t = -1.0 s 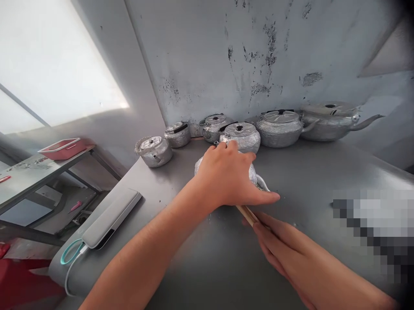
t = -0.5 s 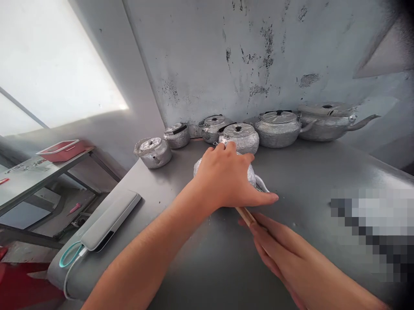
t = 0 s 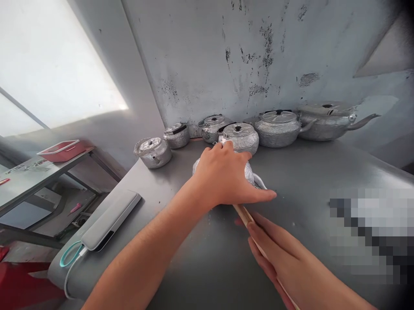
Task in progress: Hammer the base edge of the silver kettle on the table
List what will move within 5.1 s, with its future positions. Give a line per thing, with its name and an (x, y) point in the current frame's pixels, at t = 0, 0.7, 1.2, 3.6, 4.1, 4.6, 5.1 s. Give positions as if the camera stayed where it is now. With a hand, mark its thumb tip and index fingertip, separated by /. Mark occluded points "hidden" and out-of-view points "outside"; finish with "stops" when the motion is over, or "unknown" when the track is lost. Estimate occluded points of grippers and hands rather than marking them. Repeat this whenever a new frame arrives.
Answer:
wooden-handled hammer: (256, 234) (257, 236) (253, 239) (256, 227) (254, 228) (255, 230) (243, 236)
left hand: (278, 195)/(248, 165) (278, 193)/(247, 163) (278, 193)/(248, 163) (279, 191)/(245, 166) (277, 192)/(246, 165) (271, 194)/(249, 159) (268, 205)/(251, 159)
right hand: (246, 222)/(236, 229) (246, 220)/(238, 237) (244, 224)/(235, 235) (249, 229)/(251, 247) (246, 225)/(248, 247) (244, 216)/(242, 235) (235, 218)/(234, 248)

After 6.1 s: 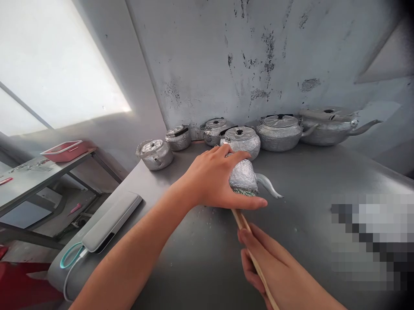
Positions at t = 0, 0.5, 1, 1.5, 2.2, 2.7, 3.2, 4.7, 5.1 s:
left hand: (266, 205)/(253, 158) (267, 202)/(250, 157) (267, 195)/(246, 153) (265, 201)/(250, 156) (263, 206)/(254, 159) (249, 196)/(250, 157) (257, 193)/(250, 158) (253, 193)/(250, 159) (254, 193)/(250, 159)
right hand: (243, 225)/(245, 259) (239, 223)/(236, 249) (240, 223)/(238, 248) (242, 228)/(240, 256) (239, 223)/(241, 250) (239, 226)/(239, 255) (239, 227)/(237, 251) (237, 226)/(229, 232) (234, 223)/(233, 244)

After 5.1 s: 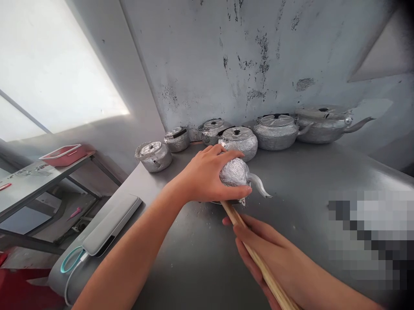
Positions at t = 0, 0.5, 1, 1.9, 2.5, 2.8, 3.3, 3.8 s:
right hand: (233, 222)/(232, 243) (233, 218)/(227, 232) (233, 219)/(237, 247) (233, 218)/(243, 250) (233, 219)/(235, 247) (234, 217)/(240, 249) (232, 217)/(234, 243) (236, 225)/(225, 242)

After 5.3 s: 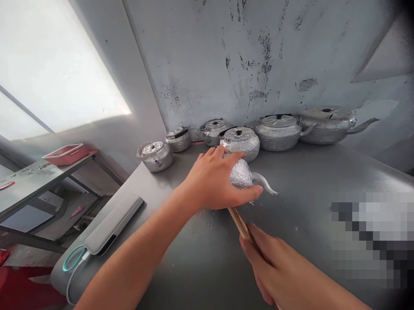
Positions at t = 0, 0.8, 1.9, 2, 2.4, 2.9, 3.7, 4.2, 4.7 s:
lidless silver kettle with wrapped handle: (228, 177) (226, 174) (227, 175) (227, 177) (229, 178) (227, 176) (225, 176) (223, 174) (219, 180)
wooden-handled hammer: (246, 237) (245, 232) (246, 236) (242, 237) (246, 238) (241, 239) (244, 238) (247, 238) (247, 221)
left hand: (263, 189)/(247, 157) (261, 182)/(243, 156) (261, 186)/(245, 156) (262, 189)/(247, 157) (261, 193)/(249, 158) (259, 189)/(248, 157) (257, 184)/(245, 156) (256, 175)/(238, 153) unknown
right hand: (236, 246)/(249, 269) (239, 227)/(242, 254) (241, 225)/(240, 252) (241, 226)/(241, 256) (239, 223)/(236, 246) (237, 223)/(231, 238) (234, 219)/(227, 232) (236, 219)/(231, 233) (241, 225)/(253, 240)

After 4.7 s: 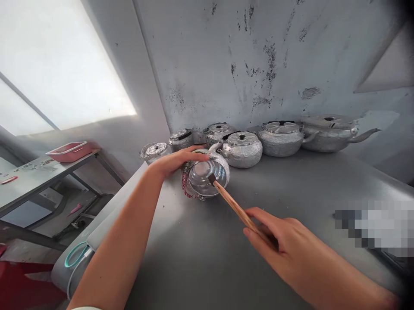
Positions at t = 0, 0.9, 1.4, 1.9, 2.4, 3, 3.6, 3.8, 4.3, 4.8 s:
lidless silver kettle with wrapped handle: (223, 182) (214, 192) (213, 193) (213, 193) (214, 192) (212, 192) (210, 189) (207, 181) (206, 172) (223, 161)
wooden-handled hammer: (249, 224) (276, 217) (274, 221) (272, 223) (272, 223) (272, 223) (252, 230) (252, 229) (254, 228) (263, 224)
right hand: (243, 227)/(255, 243) (262, 203)/(261, 215) (257, 198)/(252, 209) (255, 199)/(259, 221) (251, 203)/(251, 213) (256, 201)/(253, 216) (242, 224)/(238, 242) (245, 220)/(239, 239) (243, 213)/(240, 230) (246, 209)/(255, 231)

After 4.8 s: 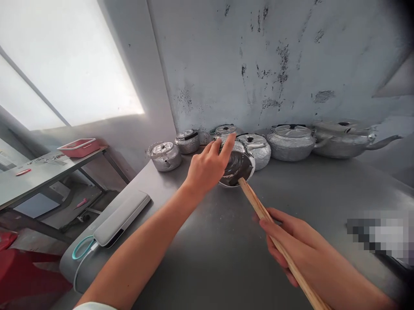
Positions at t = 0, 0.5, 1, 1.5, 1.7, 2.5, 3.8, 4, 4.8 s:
lidless silver kettle with wrapped handle: (232, 164) (236, 175) (239, 182) (237, 182) stops
wooden-handled hammer: (272, 231) (262, 240) (263, 247) (258, 240) (259, 239) (255, 251) (252, 244) stops
left hand: (219, 154)/(233, 137) (247, 197)/(235, 165) (272, 228)/(256, 166) (263, 217)/(251, 162) stops
right hand: (254, 214)/(263, 237) (252, 228)/(268, 258) (257, 227)/(256, 256) (253, 228)/(243, 235) (253, 227)/(245, 237) (244, 228)/(233, 240) (241, 223)/(237, 242) (241, 222)/(235, 241) (244, 227)/(238, 244)

